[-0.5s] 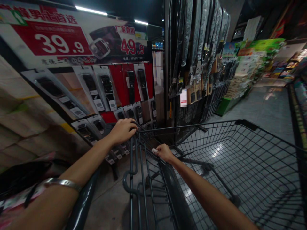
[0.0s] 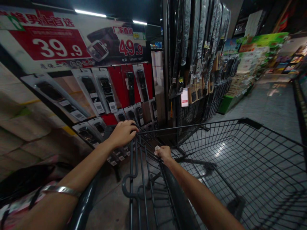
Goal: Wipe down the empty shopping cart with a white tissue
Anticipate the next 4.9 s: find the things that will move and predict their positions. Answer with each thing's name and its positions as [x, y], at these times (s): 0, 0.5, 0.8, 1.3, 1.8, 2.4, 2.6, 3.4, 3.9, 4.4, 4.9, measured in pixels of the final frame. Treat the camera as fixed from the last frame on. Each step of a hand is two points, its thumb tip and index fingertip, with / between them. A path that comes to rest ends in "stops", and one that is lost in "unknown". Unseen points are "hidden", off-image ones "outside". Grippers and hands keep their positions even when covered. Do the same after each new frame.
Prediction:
white tissue: [157, 150] [153, 147] [150, 145] [153, 148] [167, 156] [170, 180] [169, 186] [176, 216] [177, 216] [184, 206] [184, 220]
left hand: [135, 131]/[137, 133] [135, 131]/[138, 133] [135, 132]/[138, 133] [135, 132]/[138, 133] [137, 130]/[138, 131] [176, 216]/[176, 201] [175, 223]/[172, 200] [170, 227]/[166, 213] [170, 224]/[166, 210] [169, 228]/[166, 213] [170, 229]/[167, 213]

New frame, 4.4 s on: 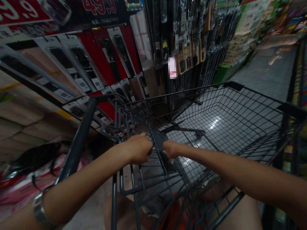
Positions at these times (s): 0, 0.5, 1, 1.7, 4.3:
white tissue: [166, 154] [164, 161] [166, 162] hidden [154, 140]
right hand: [169, 157]/[166, 157] [165, 163]/[163, 164] [165, 161]/[164, 162] unknown

